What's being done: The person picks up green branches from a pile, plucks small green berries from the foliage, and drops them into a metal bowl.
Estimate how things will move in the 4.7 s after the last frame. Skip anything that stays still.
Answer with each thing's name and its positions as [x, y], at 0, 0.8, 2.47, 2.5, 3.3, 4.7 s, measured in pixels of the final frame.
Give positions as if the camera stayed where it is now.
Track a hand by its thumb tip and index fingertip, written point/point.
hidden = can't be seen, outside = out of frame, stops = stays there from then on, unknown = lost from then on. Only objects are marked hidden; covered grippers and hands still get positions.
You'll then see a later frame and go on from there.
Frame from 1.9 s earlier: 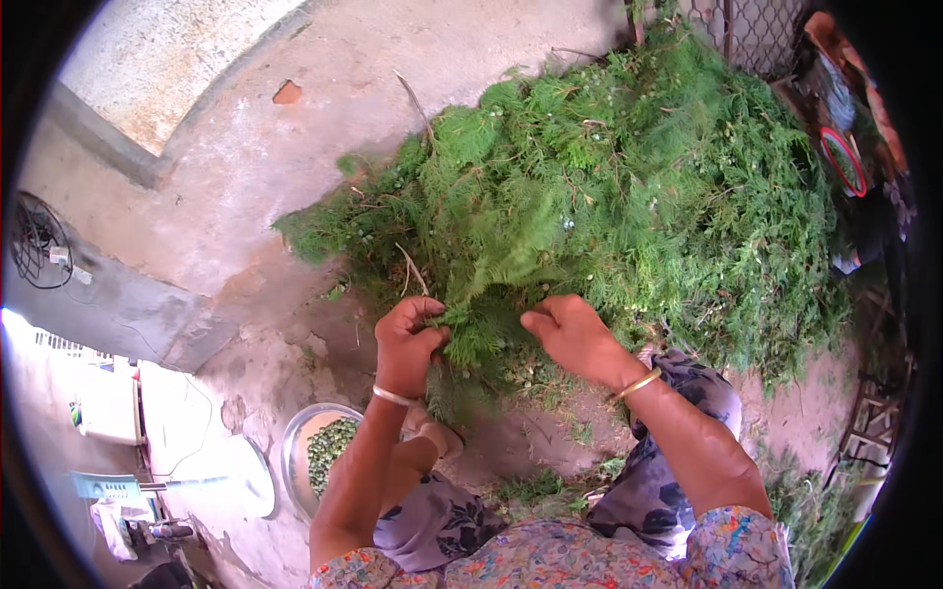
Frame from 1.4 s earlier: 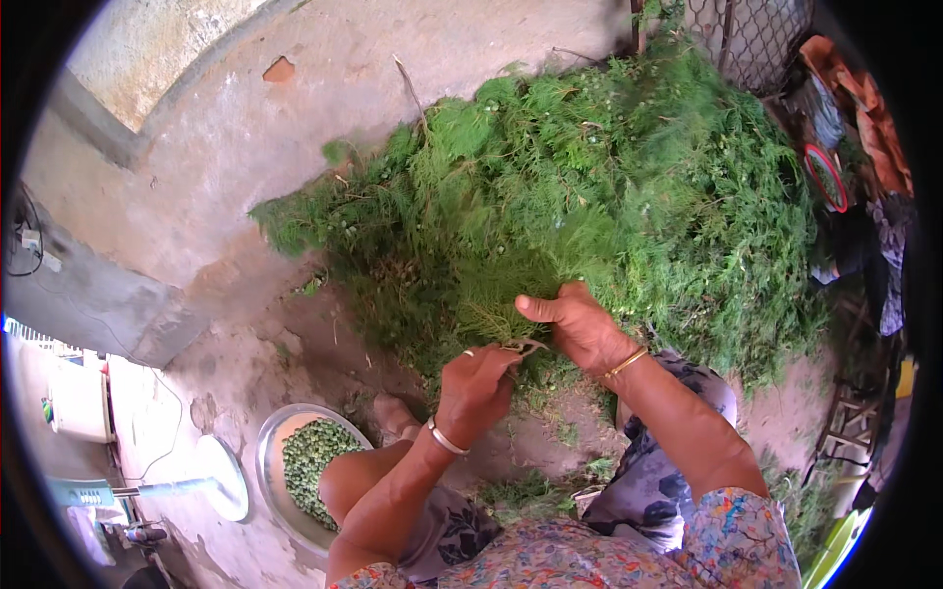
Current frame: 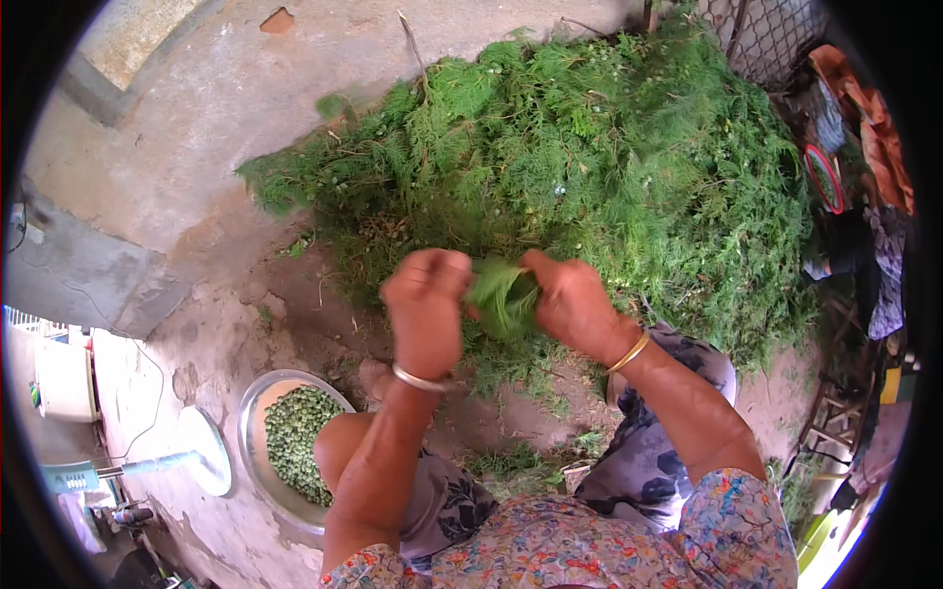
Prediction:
green cypress branch: [501, 292] [520, 269] [521, 271] [528, 267] hidden hidden
left hand: [452, 257]/[453, 261] [523, 287]/[528, 281] [458, 267]/[466, 265] [445, 266]/[454, 262] [268, 402]/[249, 395] [428, 282]/[444, 287]
right hand: [543, 284]/[531, 266] [570, 228]/[543, 232] [559, 290]/[548, 284] [574, 281]/[565, 274] [783, 412]/[791, 397] [487, 377]/[478, 359]

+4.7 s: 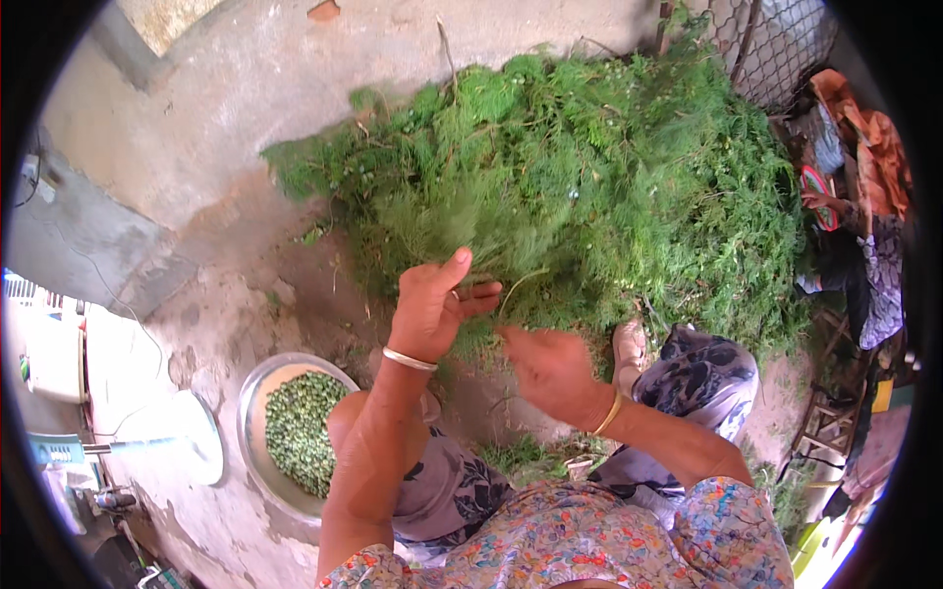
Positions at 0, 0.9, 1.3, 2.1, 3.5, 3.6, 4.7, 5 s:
green cypress branch with berry clusters: [464, 258] [514, 272] [519, 278] [512, 276] [508, 261] [508, 275] [508, 275] [509, 283]
left hand: [469, 254]/[478, 264] [484, 250]/[502, 268] [513, 289]/[509, 287] [509, 307]/[510, 296] [496, 274]/[498, 283] [497, 264]/[493, 297] [503, 304]/[509, 289] [510, 305]/[514, 292]
right hand: [517, 348]/[508, 331] [546, 270]/[546, 263] [547, 268]/[556, 267] [558, 253]/[562, 257] [563, 250]/[554, 260] [545, 268]/[541, 277] [558, 263]/[559, 281] [538, 294]/[540, 298]

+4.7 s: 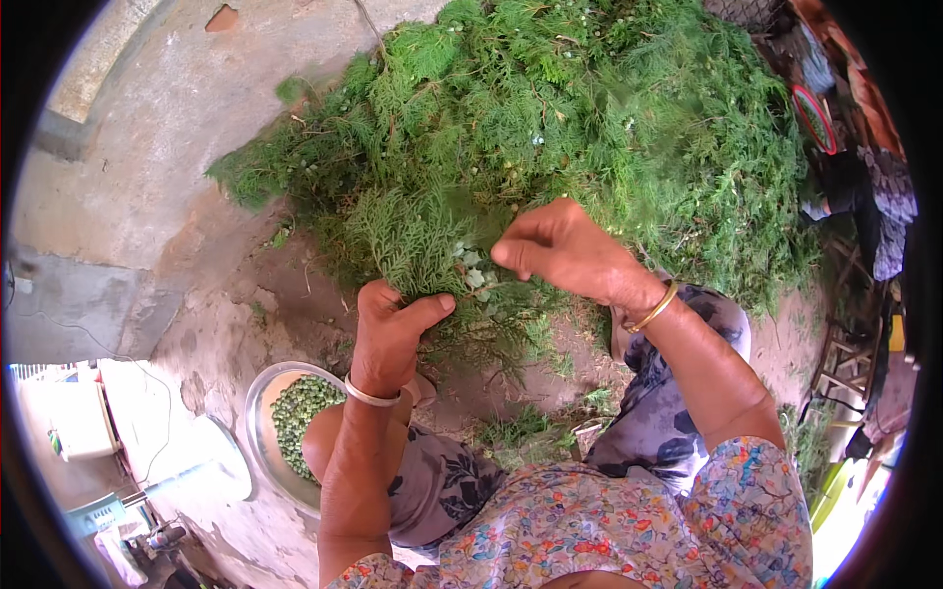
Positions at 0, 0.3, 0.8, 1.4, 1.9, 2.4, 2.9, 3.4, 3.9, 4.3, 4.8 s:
green cypress branch with berry clusters: [449, 265] [452, 273] [453, 269] [442, 267] [436, 269] [439, 263] [463, 277] [455, 268] [429, 270] [445, 284] [450, 278]
handful of small green berries: hidden hidden hidden hidden hidden [569, 212] [574, 201] [579, 191] [526, 264] hidden hidden
left hand: [449, 300]/[453, 280] [458, 300]/[461, 282] [458, 298]/[464, 277] [450, 295]/[459, 274] [447, 269]/[451, 272] [440, 290]/[441, 275] [475, 309]/[478, 305] [458, 298]/[460, 284] [424, 277]/[427, 265] [454, 271]/[459, 291] [465, 287]/[469, 280]
right hand: [505, 242]/[512, 260] [486, 284]/[494, 284] [524, 199]/[528, 200] [486, 240]/[485, 249] [477, 279]/[475, 276] [542, 180]/[543, 199] [489, 299]/[498, 284] [562, 156]/[556, 173] [507, 224]/[495, 254] [478, 281]/[477, 283] [481, 260]/[487, 264]

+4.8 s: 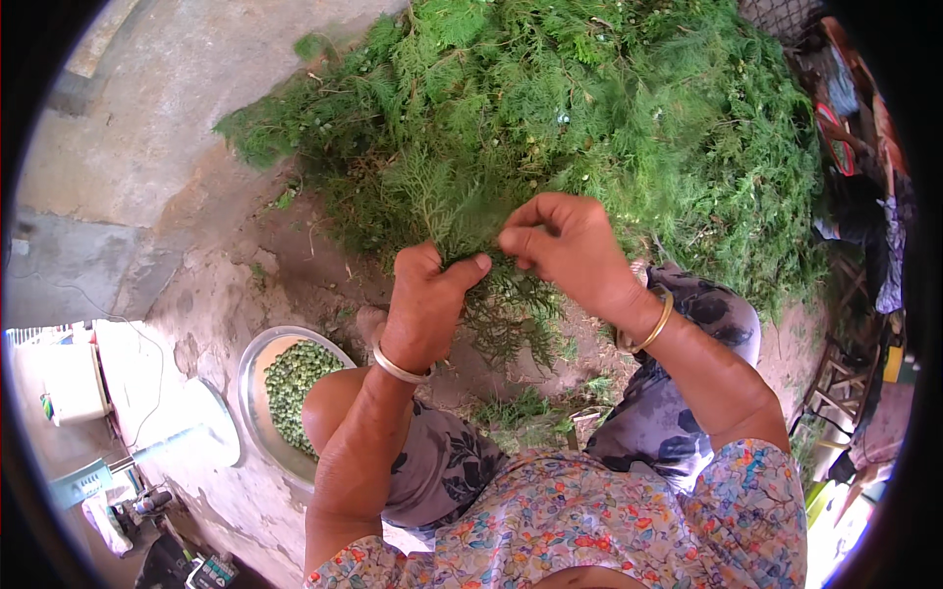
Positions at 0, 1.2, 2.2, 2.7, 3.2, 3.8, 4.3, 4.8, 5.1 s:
green cypress branch with berry clusters: [471, 247] [457, 236] [467, 240] [441, 232] [474, 247] [415, 225] [461, 236] [448, 225] [394, 212]
handful of small green berries: hidden hidden hidden [588, 242] [537, 238] [594, 252] [557, 289] [561, 294] [573, 250]
left hand: [488, 258]/[491, 251] [462, 243]/[467, 236] [471, 241]/[472, 242] [437, 236]/[441, 239] [483, 250]/[487, 249] [405, 239]/[407, 238] [461, 241]/[463, 243] [426, 228]/[428, 231] [372, 223]/[371, 236]
right hand: [508, 231]/[512, 236] [528, 252]/[531, 252] [517, 261]/[522, 253] [573, 213]/[547, 225] [509, 249]/[509, 239] [573, 218]/[556, 220] [508, 260]/[520, 276] [518, 268]/[523, 276] [571, 212]/[530, 233]

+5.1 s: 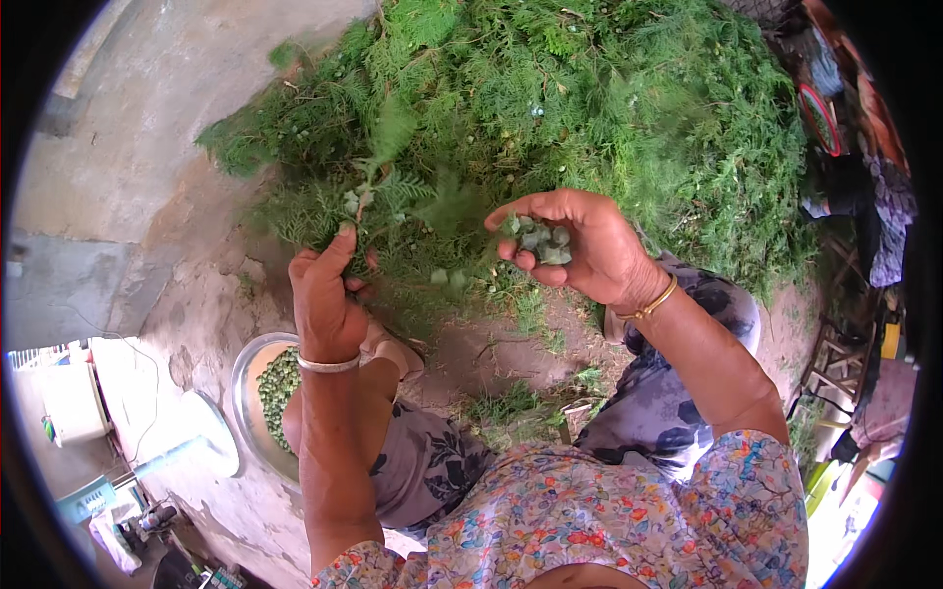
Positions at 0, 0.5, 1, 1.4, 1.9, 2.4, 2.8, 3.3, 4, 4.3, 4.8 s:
green cypress branch with berry clusters: [365, 214] [423, 235] [456, 224] [420, 225] [398, 226] [448, 482] [492, 484] stops
handful of small green berries: [541, 240] [530, 254] [511, 278] [539, 247] [559, 226] [598, 376] [518, 498] [527, 467] [536, 431] [547, 430] [553, 446]
left hand: [342, 225]/[342, 238] [430, 241]/[430, 241] [484, 267]/[492, 256] [434, 249]/[441, 239] [390, 251]/[397, 240] [428, 525]/[432, 497] [454, 501]/[439, 479] [456, 498]/[437, 483] [501, 516]/[503, 510] [448, 466]/[453, 455] [541, 441]/[552, 430]
right hand: [536, 202]/[498, 226] [514, 226]/[494, 232] [487, 252]/[485, 263] [511, 218]/[503, 229] [541, 196]/[530, 203] [596, 335]/[567, 337] [494, 480]/[473, 467] [467, 478]/[461, 477] [572, 398]/[527, 405] [601, 385]/[536, 402] [590, 390]/[542, 408]

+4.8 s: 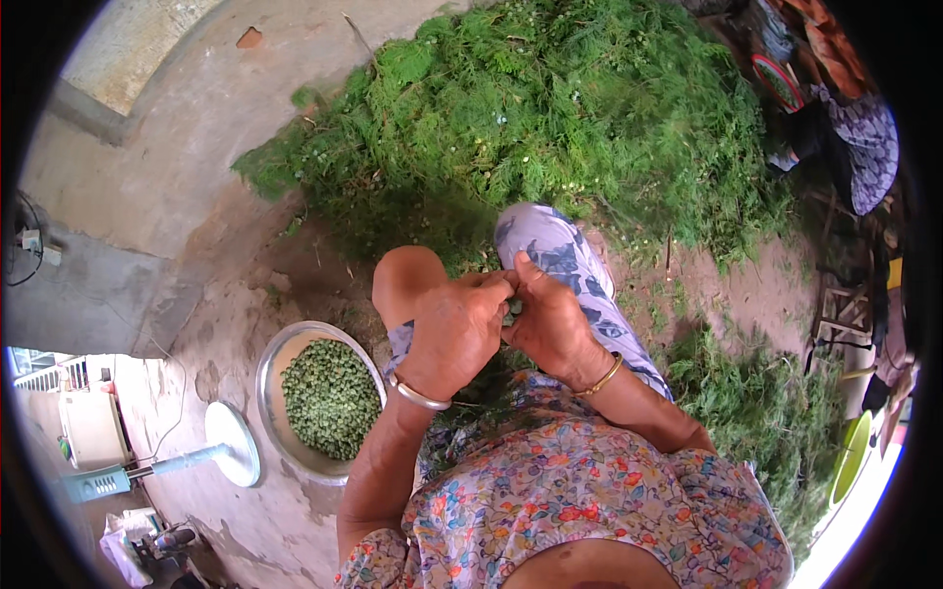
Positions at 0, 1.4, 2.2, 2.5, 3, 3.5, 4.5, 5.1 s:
green cypress branch with berry clusters: [479, 395] [479, 395] [479, 395] [479, 395] [486, 381] [441, 381] [435, 375] [446, 367]
handful of small green berries: [510, 311] [515, 299] [367, 334] hidden hidden hidden hidden hidden
left hand: [499, 306]/[506, 295] [461, 300]/[465, 280] [334, 326]/[354, 306] [262, 362]/[239, 352] [471, 364]/[451, 322] [390, 328]/[393, 321] [439, 374]/[441, 351] [443, 384]/[440, 365]
right hand: [526, 253]/[494, 275] [508, 280]/[500, 271] [512, 283]/[487, 275] [511, 328]/[512, 307] [484, 316]/[472, 310] [479, 353]/[479, 334] [455, 352]/[454, 322] [453, 354]/[448, 343]

